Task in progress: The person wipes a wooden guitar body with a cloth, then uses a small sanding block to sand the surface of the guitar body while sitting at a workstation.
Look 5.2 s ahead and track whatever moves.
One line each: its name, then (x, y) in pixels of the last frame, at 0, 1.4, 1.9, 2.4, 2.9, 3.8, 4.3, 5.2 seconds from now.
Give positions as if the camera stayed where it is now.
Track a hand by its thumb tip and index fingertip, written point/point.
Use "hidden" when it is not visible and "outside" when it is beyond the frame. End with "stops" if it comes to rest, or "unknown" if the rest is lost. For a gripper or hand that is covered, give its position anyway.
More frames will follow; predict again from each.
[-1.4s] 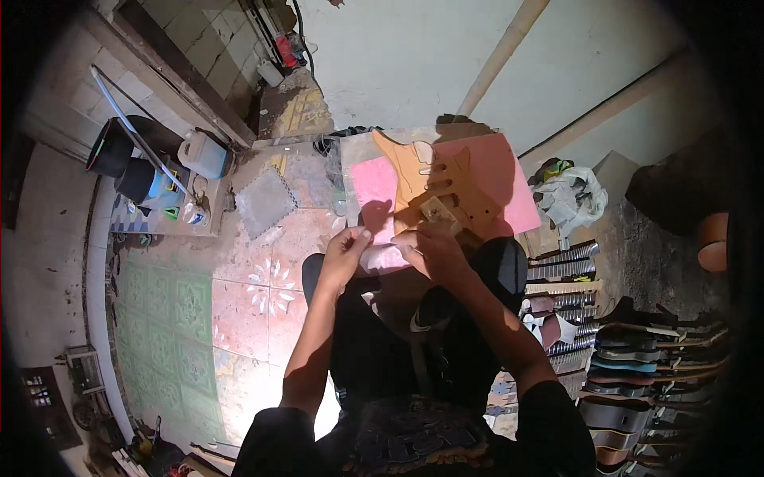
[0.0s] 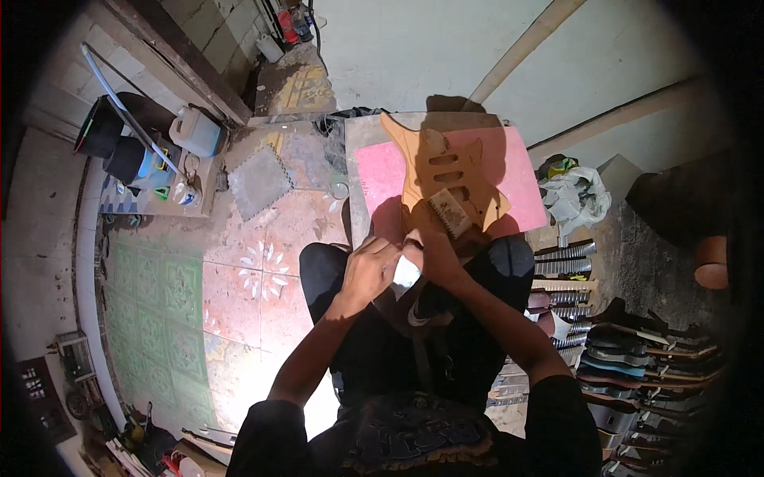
white-backed sandpaper sheet: (405, 271) (403, 257) (420, 251) (392, 226) (395, 225) (423, 229) (432, 237) (469, 210)
small sanding block: (450, 212) (450, 212) (450, 212) (450, 212) (435, 217) (436, 220) (437, 224) (475, 205)
left hand: (396, 255)/(397, 254) (398, 240)/(395, 238) (386, 233)/(385, 233) (381, 227)/(378, 231) (384, 228)/(380, 224) (402, 230)/(412, 223) (420, 243)/(420, 228) (454, 221)/(450, 210)
right hand: (407, 251)/(411, 248) (402, 221)/(407, 226) (563, 196)/(557, 199) (495, 212)/(500, 205) (418, 237)/(443, 201) (422, 249)/(436, 223) (431, 251)/(444, 227) (613, 231)/(613, 192)

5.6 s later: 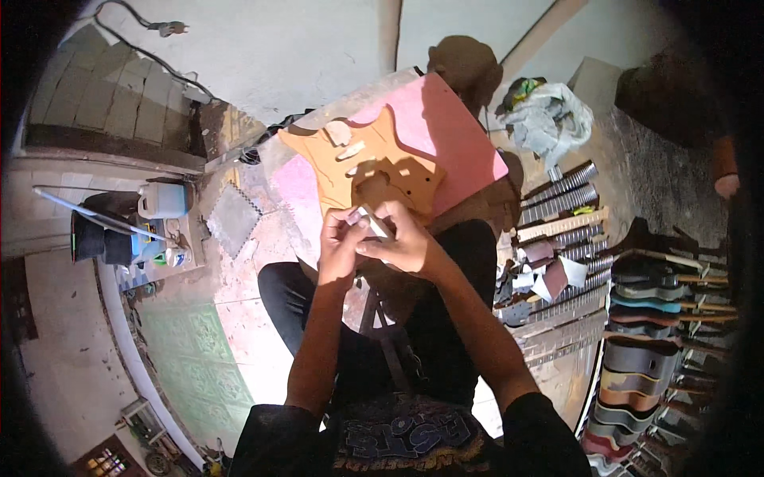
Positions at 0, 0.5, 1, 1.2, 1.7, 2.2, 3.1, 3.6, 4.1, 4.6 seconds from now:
wooden guitar body: (364, 169) (362, 173) (357, 181) (350, 179) stops
white-backed sandpaper sheet: (371, 222) (437, 146) (413, 204) (388, 160) (365, 210) (366, 206) (396, 335) (406, 381) (499, 261) (483, 158)
small sanding block: (374, 222) (431, 144) (406, 203) (380, 159) (355, 206) (357, 203) hidden hidden (499, 245) (472, 142)
dark plastic stool: hidden hidden hidden hidden hidden hidden (388, 337) (374, 342) (317, 354) (317, 354)
left hand: (364, 224)/(356, 215) (350, 217)/(321, 212) (314, 190)/(298, 194) (326, 182)/(294, 181) (331, 183)/(295, 177) (329, 185)/(292, 179) (250, 213)/(275, 218) (299, 197)/(309, 199) (290, 204)/(298, 208) (284, 202)/(302, 203)
right hand: (361, 248)/(377, 223) (425, 150)/(439, 144) (408, 210)/(421, 196) (389, 170)/(393, 146) (376, 220)/(368, 207) (377, 217)/(369, 203) (477, 325)/(471, 330) (405, 370)/(401, 380) (503, 263)/(495, 261) (479, 140)/(474, 149)

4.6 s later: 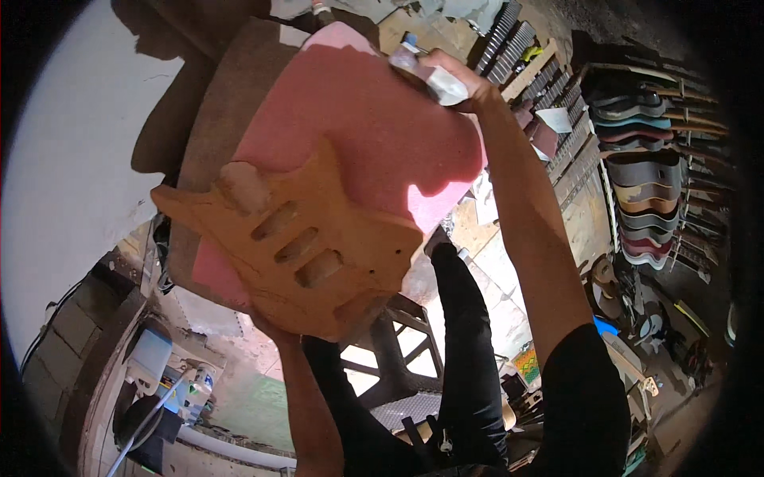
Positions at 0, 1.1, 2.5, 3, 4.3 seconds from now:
wooden guitar body: (301, 248) (439, 276) (465, 283) (495, 316) (495, 316)
white-backed sandpaper sheet: (437, 79) (527, 270) (512, 314) (527, 335) (475, 376)
small sanding block: (415, 69) (529, 258) (518, 307) (535, 332) (482, 369)
pink foam mat: (340, 167) (452, 247) (475, 273) (490, 292) (490, 292)
small wooden work table: (310, 155) (448, 221) (483, 253) (493, 278) (493, 278)
left hand: (249, 305)/(260, 277) (322, 243)/(317, 238) (397, 209)/(381, 199) (391, 270)/(370, 258) (477, 375)/(484, 357)
right hand: (420, 57)/(412, 70) (533, 266)/(526, 247) (518, 312)/(520, 303) (531, 336)/(534, 327) (497, 374)/(476, 358)

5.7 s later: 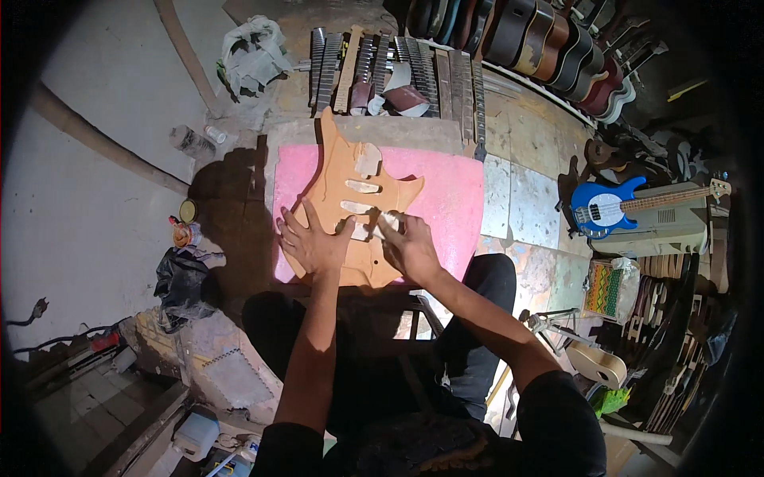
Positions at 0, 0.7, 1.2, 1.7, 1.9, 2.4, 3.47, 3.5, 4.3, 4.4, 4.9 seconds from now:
white-backed sandpaper sheet: (388, 224) (399, 212) (393, 228) (381, 182) (393, 210) (398, 210) (407, 191) (402, 191) (440, 220) (481, 256) (519, 239)
small sanding block: (387, 224) (397, 212) (390, 228) (379, 182) (391, 210) (396, 211) (404, 191) (399, 191) (441, 210) (486, 246) (515, 236)
left hand: (350, 221)/(303, 198) (353, 222)/(321, 192) (357, 223)/(330, 193) (358, 225)/(331, 193) (359, 226)/(331, 194) (358, 225)/(332, 192) (358, 217)/(331, 190) (358, 217)/(331, 190) (293, 242)/(278, 244) (345, 258)/(335, 255) (289, 244)/(306, 244)
right hand: (389, 238)/(385, 215) (398, 231)/(393, 205) (397, 248)/(386, 223) (384, 205)/(376, 175) (394, 230)/(386, 203) (401, 232)/(395, 204) (402, 206)/(403, 176) (402, 206)/(403, 176) (439, 226)/(448, 202) (486, 252)/(493, 232) (528, 222)/(522, 223)

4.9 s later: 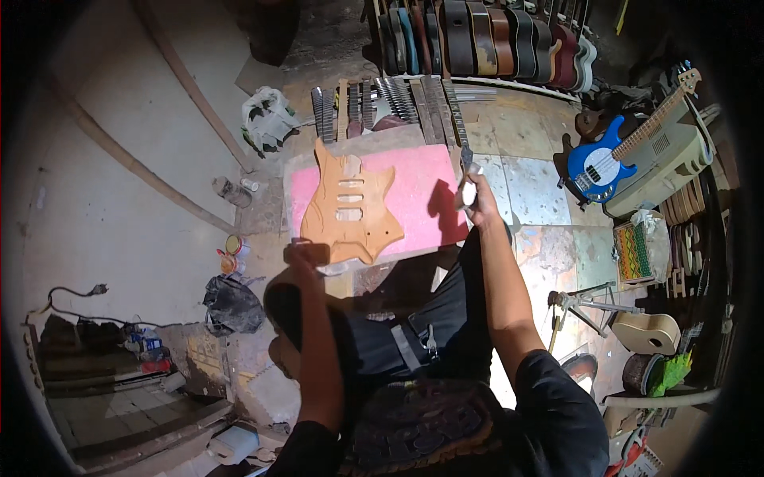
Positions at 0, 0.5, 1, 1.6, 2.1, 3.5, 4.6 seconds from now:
wooden guitar body: (349, 206) (349, 206) (337, 226) (377, 232) (378, 250) (369, 245) (372, 244)
white-backed sandpaper sheet: (468, 193) (439, 200) (457, 230) (482, 246) (482, 252) (473, 236) (457, 249)
small sanding block: (463, 192) (432, 197) (455, 223) (480, 240) (479, 246) (471, 230) (456, 242)
pink foam mat: (377, 200) (359, 211) (369, 226) (399, 236) (395, 250) (381, 229) (393, 254)
small wooden work table: (371, 194) (354, 196) (366, 210) (397, 217) (389, 233) (379, 213) (387, 252)
left hand: (289, 247)/(302, 246) (264, 227)/(270, 238) (282, 239)/(271, 254) (313, 246)/(308, 263) (314, 276)/(308, 291) (309, 261)/(306, 279) (350, 278)/(321, 261)
right hand: (469, 176)/(465, 179) (436, 192)/(428, 195) (455, 226)/(451, 220) (481, 245)/(477, 240) (482, 249)/(478, 245) (473, 225)/(469, 222) (452, 251)/(459, 234)

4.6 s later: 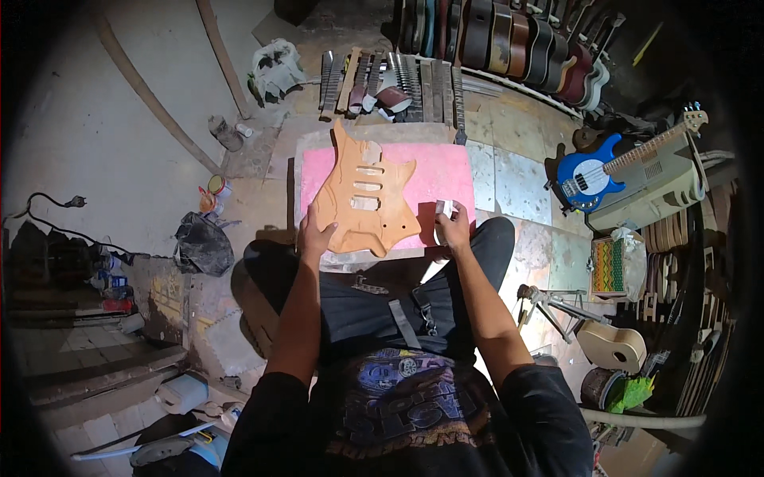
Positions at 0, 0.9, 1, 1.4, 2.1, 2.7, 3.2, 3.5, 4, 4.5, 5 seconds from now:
wooden guitar body: (364, 194) (353, 189) (362, 199) (360, 210) (360, 210) (338, 208) (370, 196) (363, 207) (361, 205) (360, 200) (355, 199)
white-backed sandpaper sheet: (444, 217) (463, 183) (469, 192) (456, 201) (462, 201) (446, 200) (468, 197) (451, 205) (449, 204) (449, 208) (440, 210)
small sanding block: (444, 210) (461, 179) (468, 188) (453, 200) (459, 200) (444, 198) (466, 195) (449, 204) (446, 204) (446, 205) (437, 208)
pink foam mat: (388, 197) (388, 197) (388, 197) (380, 182) (380, 192) (369, 191) (394, 180) (371, 197) (362, 200) stops
small wooden work table: (384, 192) (384, 192) (384, 192) (377, 175) (375, 185) (370, 184) (394, 173) (371, 191) (361, 196) stops
left hand: (336, 225)/(311, 204) (321, 222)/(295, 201) (335, 227)/(306, 204) (338, 227)/(316, 211) (305, 206)/(292, 211) (302, 210)/(284, 211) (345, 201)/(321, 200) (342, 214)/(325, 213) (339, 210)/(318, 215) (336, 205)/(317, 209) (331, 200)/(312, 203)
right hand: (439, 217)/(449, 204) (457, 174)/(467, 178) (465, 183)/(475, 186) (451, 199)/(464, 200) (458, 198)/(465, 200) (445, 202)/(451, 199) (461, 194)/(471, 197) (449, 205)/(453, 203) (447, 207)/(455, 203) (446, 207)/(454, 202) (434, 206)/(442, 207)

